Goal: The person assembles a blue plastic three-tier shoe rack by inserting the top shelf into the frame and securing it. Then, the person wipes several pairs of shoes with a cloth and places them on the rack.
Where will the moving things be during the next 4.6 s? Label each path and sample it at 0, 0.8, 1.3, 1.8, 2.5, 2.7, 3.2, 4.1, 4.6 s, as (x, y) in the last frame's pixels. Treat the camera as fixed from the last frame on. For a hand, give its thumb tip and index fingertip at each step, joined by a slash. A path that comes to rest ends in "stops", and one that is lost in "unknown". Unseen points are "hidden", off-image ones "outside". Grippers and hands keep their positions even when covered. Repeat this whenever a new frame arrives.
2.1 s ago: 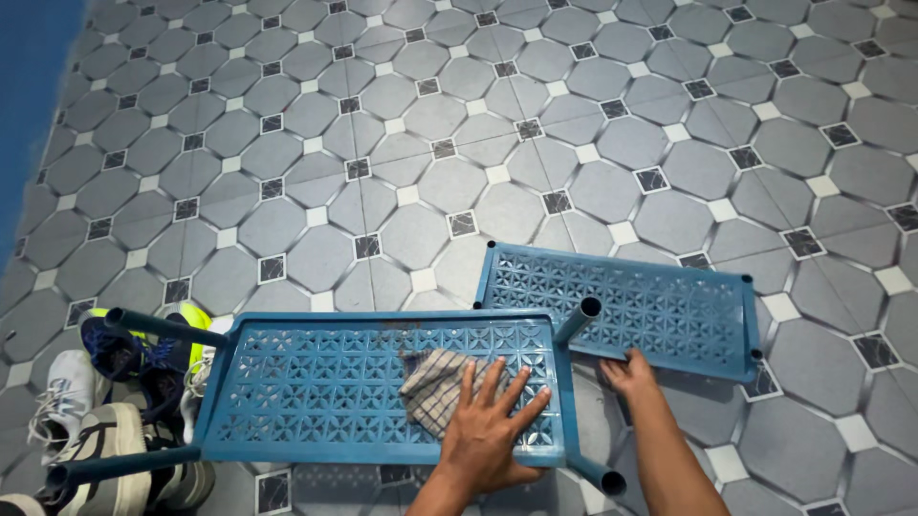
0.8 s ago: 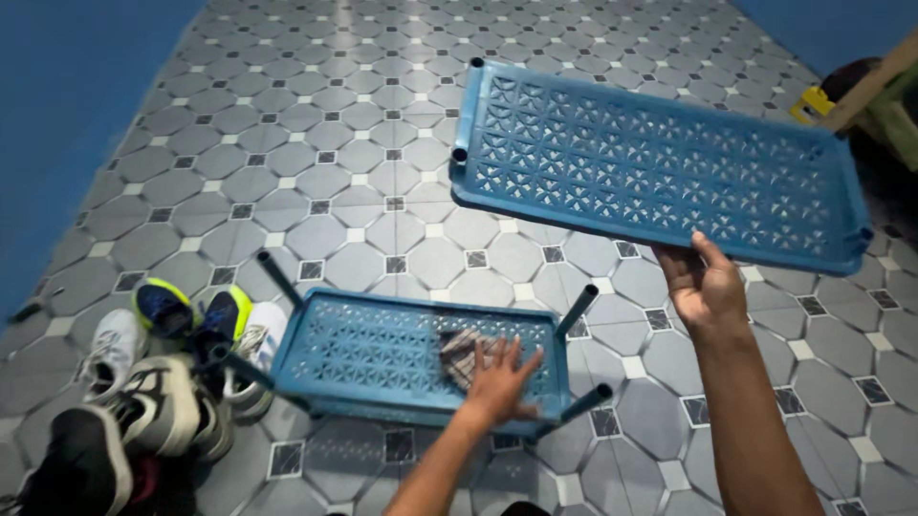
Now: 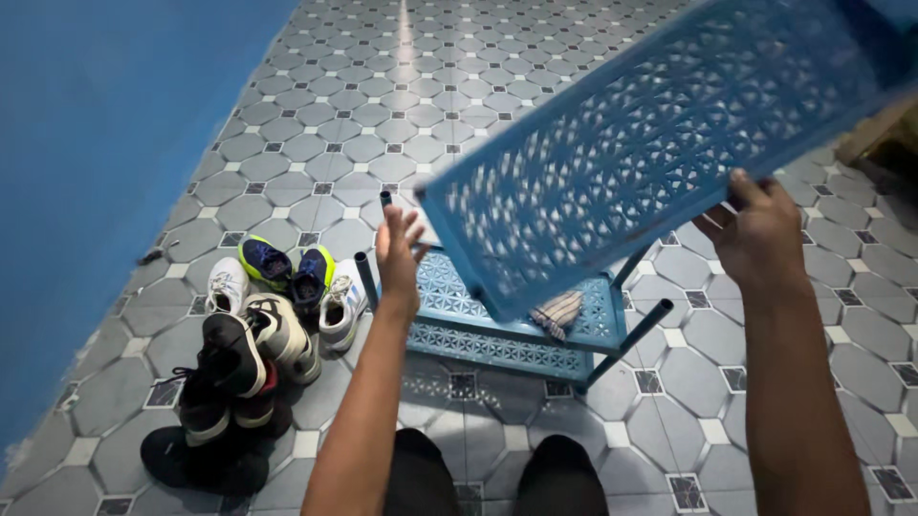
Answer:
blue perforated plastic shelf: (653, 151) (538, 242) (370, 151) (395, 208) (473, 209) (454, 214) (478, 179) (507, 256) (526, 297)
checkered cloth: (556, 312) (556, 312) (556, 312) (545, 306) (497, 249) (498, 258) (521, 278) (520, 255) (517, 211)
left hand: (384, 214)/(402, 208) (489, 253)/(488, 237) (390, 208)/(374, 192) (395, 234)/(383, 224) (469, 252)/(461, 243) (448, 242)/(441, 238) (479, 240)/(468, 237) (491, 257)/(480, 243) (502, 287)/(497, 265)
right hand: (739, 176)/(728, 167) (597, 175)/(589, 165) (630, 242)/(628, 235) (555, 320)/(563, 305) (482, 279)/(484, 255) (496, 297)/(498, 271) (514, 315)/(512, 291) (520, 278)/(518, 255) (509, 248)/(503, 222)

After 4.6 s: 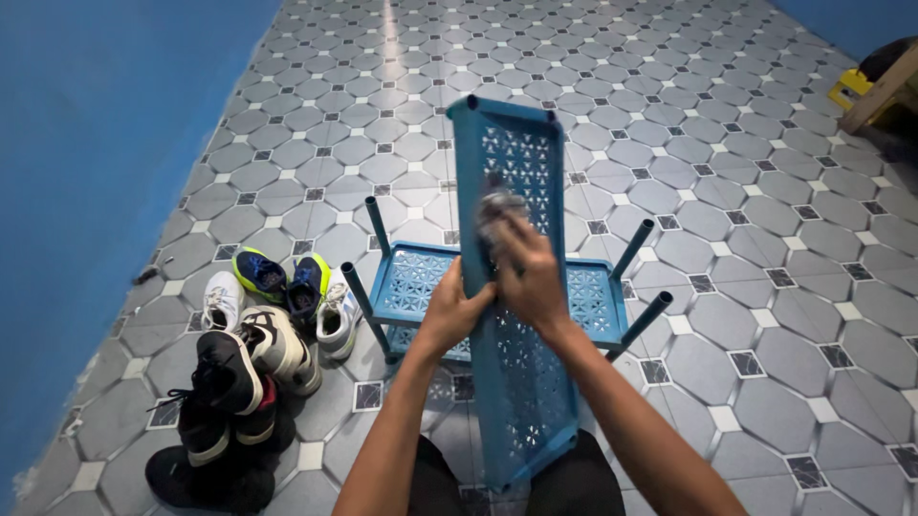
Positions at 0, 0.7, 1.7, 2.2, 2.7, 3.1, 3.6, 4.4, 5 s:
blue perforated plastic shelf: (519, 294) (530, 309) (507, 255) (490, 249) (474, 288) (473, 315) (474, 270) (469, 201) (488, 295)
checkered cloth: (498, 211) (499, 161) (592, 249) (571, 268) (540, 266) (514, 279) (538, 306) (504, 224) (460, 338)
left hand: (494, 285)/(487, 263) (504, 307)/(492, 279) (466, 278)/(460, 257) (486, 225)/(398, 195) (499, 189)/(461, 155) (485, 234)/(462, 201) (501, 210)/(399, 137) (409, 196)/(425, 178) (418, 364)/(407, 332)
right hand: (497, 246)/(489, 220) (508, 209)/(501, 174) (571, 236)/(570, 229) (551, 267)/(567, 258) (521, 266)/(539, 238) (504, 286)/(519, 252) (507, 302)/(526, 297) (509, 244)/(518, 228) (471, 372)/(457, 350)

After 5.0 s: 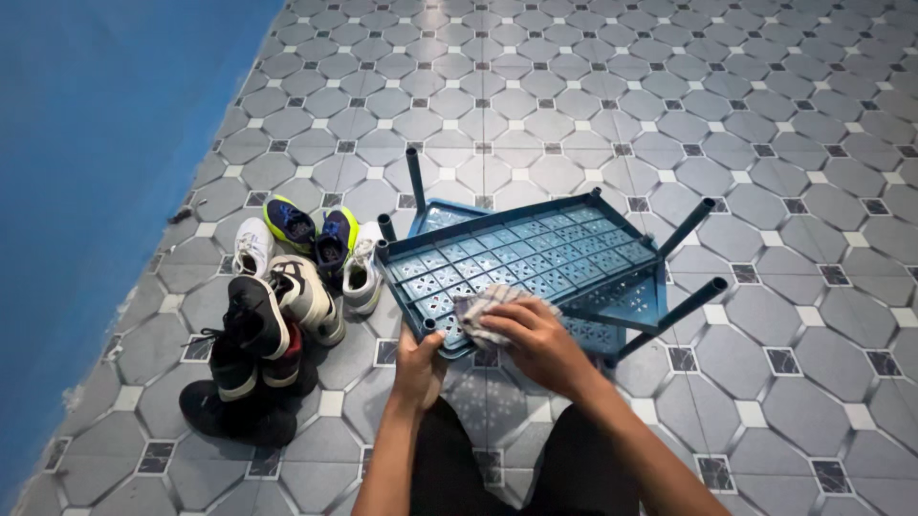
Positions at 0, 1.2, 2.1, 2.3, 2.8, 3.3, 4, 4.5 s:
blue perforated plastic shelf: (519, 268) (508, 266) (518, 260) (513, 259) (522, 256) (521, 247) (535, 215) (649, 138)
checkered cloth: (491, 311) (536, 257) (439, 259) (512, 211) (428, 245) (541, 304) (537, 405) (537, 405)
left hand: (442, 333)/(432, 299) (432, 338)/(415, 299) (435, 323)/(416, 289) (432, 322)/(412, 288) (437, 318)/(419, 282) (437, 282)/(392, 247) (496, 236)/(441, 182) (519, 255)/(508, 237)
right hand: (496, 345)/(484, 322) (542, 280)/(533, 261) (464, 293)/(440, 288) (529, 234)/(520, 223) (456, 287)/(431, 272) (572, 338)/(542, 296) (552, 270)/(540, 218) (634, 199)/(647, 189)

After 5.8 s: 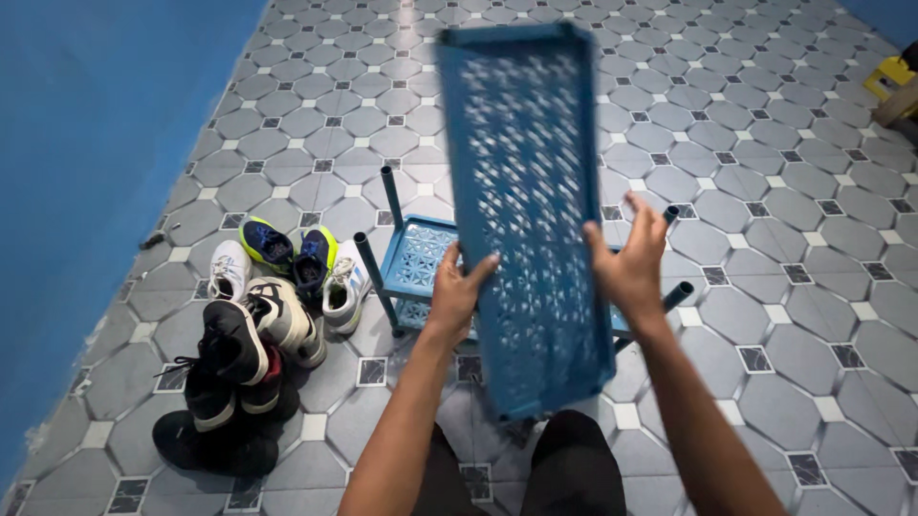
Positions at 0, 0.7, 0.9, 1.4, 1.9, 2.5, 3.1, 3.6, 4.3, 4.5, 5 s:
blue perforated plastic shelf: (528, 222) (530, 183) (539, 188) (560, 173) (568, 185) (593, 203) (592, 199) (593, 197) (586, 206) (583, 206) (576, 212)
blue shoe rack frame with poles: (502, 282) (502, 282) (502, 282) (502, 282) (509, 289) (529, 294) (530, 300) stops
left hand: (496, 258)/(484, 238) (541, 230)/(517, 211) (540, 212)/(533, 222) (466, 235)/(470, 222) (384, 252)/(356, 240) (411, 268)/(401, 254) (401, 264)/(404, 248) (386, 254)/(406, 249) (399, 243)/(412, 248) stops
right hand: (587, 223)/(632, 187) (620, 245)/(603, 238) (643, 214)/(636, 213) (676, 195)/(663, 198) (673, 200)/(658, 200) (689, 214)/(681, 215) (680, 220)/(673, 218) (675, 223)/(672, 226) (667, 236)/(663, 238) (667, 239)/(659, 238) (661, 249)/(652, 248)

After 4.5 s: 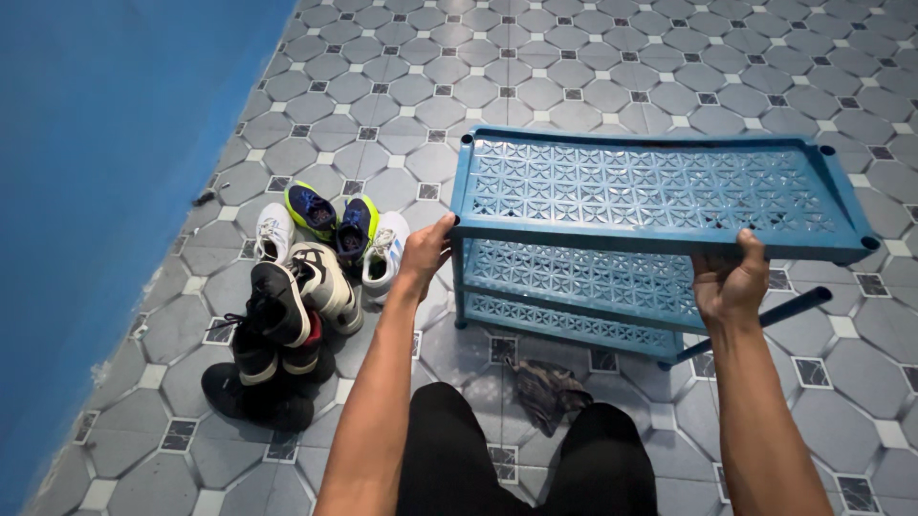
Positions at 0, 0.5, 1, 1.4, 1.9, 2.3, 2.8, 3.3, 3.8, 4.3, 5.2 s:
blue perforated plastic shelf: (654, 193) (643, 199) (646, 203) (643, 202) (646, 210) (646, 210) (631, 204) (621, 195) (628, 200) (629, 204) (639, 217)
blue shoe rack frame with poles: (585, 294) (585, 294) (586, 291) (586, 291) (578, 287) (578, 287) (559, 275) (549, 268) (552, 270) (557, 275) (563, 287)
left hand: (449, 219)/(463, 227) (452, 222)/(462, 228) (448, 218)/(458, 226) (448, 219)/(458, 227) (439, 204)/(450, 214) (457, 175)/(453, 156) (480, 169)/(482, 152) (480, 163)/(482, 153) (476, 167)/(465, 135) (480, 170)/(483, 155) (497, 163)/(495, 158)
right hand: (745, 235)/(736, 234) (735, 245)/(724, 243) (739, 255)/(731, 250) (736, 257)/(722, 251) (706, 246)/(715, 248) (542, 144)/(543, 126) (475, 146)/(493, 147) (473, 144)/(491, 143) (476, 146)/(493, 147) (476, 146)/(489, 151) (490, 151)/(496, 152)

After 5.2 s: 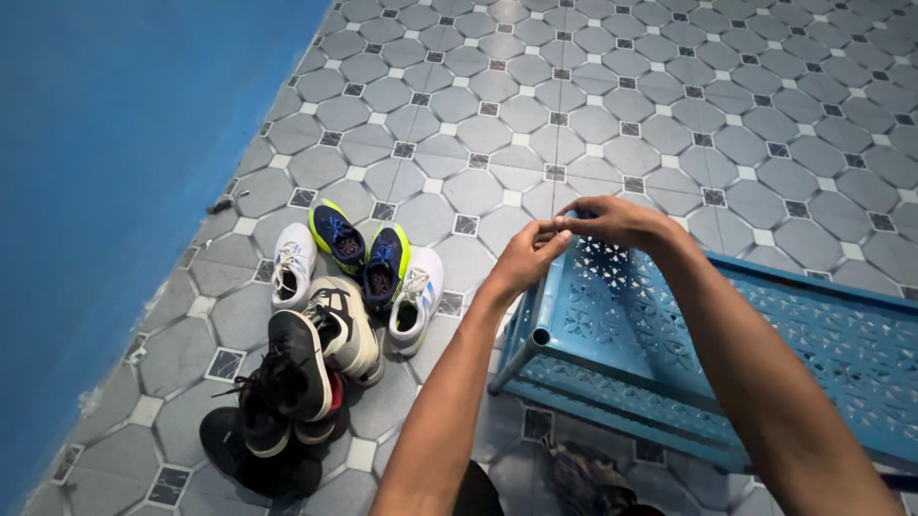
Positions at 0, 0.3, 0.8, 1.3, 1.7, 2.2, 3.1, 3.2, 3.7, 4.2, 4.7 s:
blue perforated plastic shelf: (746, 340) (754, 343) (799, 356) (794, 353) (772, 338) (725, 333) (702, 327) (704, 328) (678, 316) (678, 314) (648, 316)
blue shoe rack frame with poles: (631, 401) (643, 406) (680, 425) (680, 425) (680, 425) (680, 425) (658, 417) (644, 411) (641, 410) (639, 405) (645, 402)
left hand: (567, 237)/(560, 225) (573, 236)/(567, 221) (546, 256)/(550, 267) (539, 247)/(532, 272) (608, 276)/(598, 244) outside outside outside outside outside outside/(896, 321)
right hand: (562, 223)/(564, 219) (559, 224)/(564, 217) (561, 271)/(564, 231) (578, 309)/(592, 275) (690, 322)/(696, 303) outside (879, 457)/(886, 438) (862, 453)/(867, 444) (859, 457)/(868, 445) (904, 470)/(884, 429) (893, 344)/(889, 322)

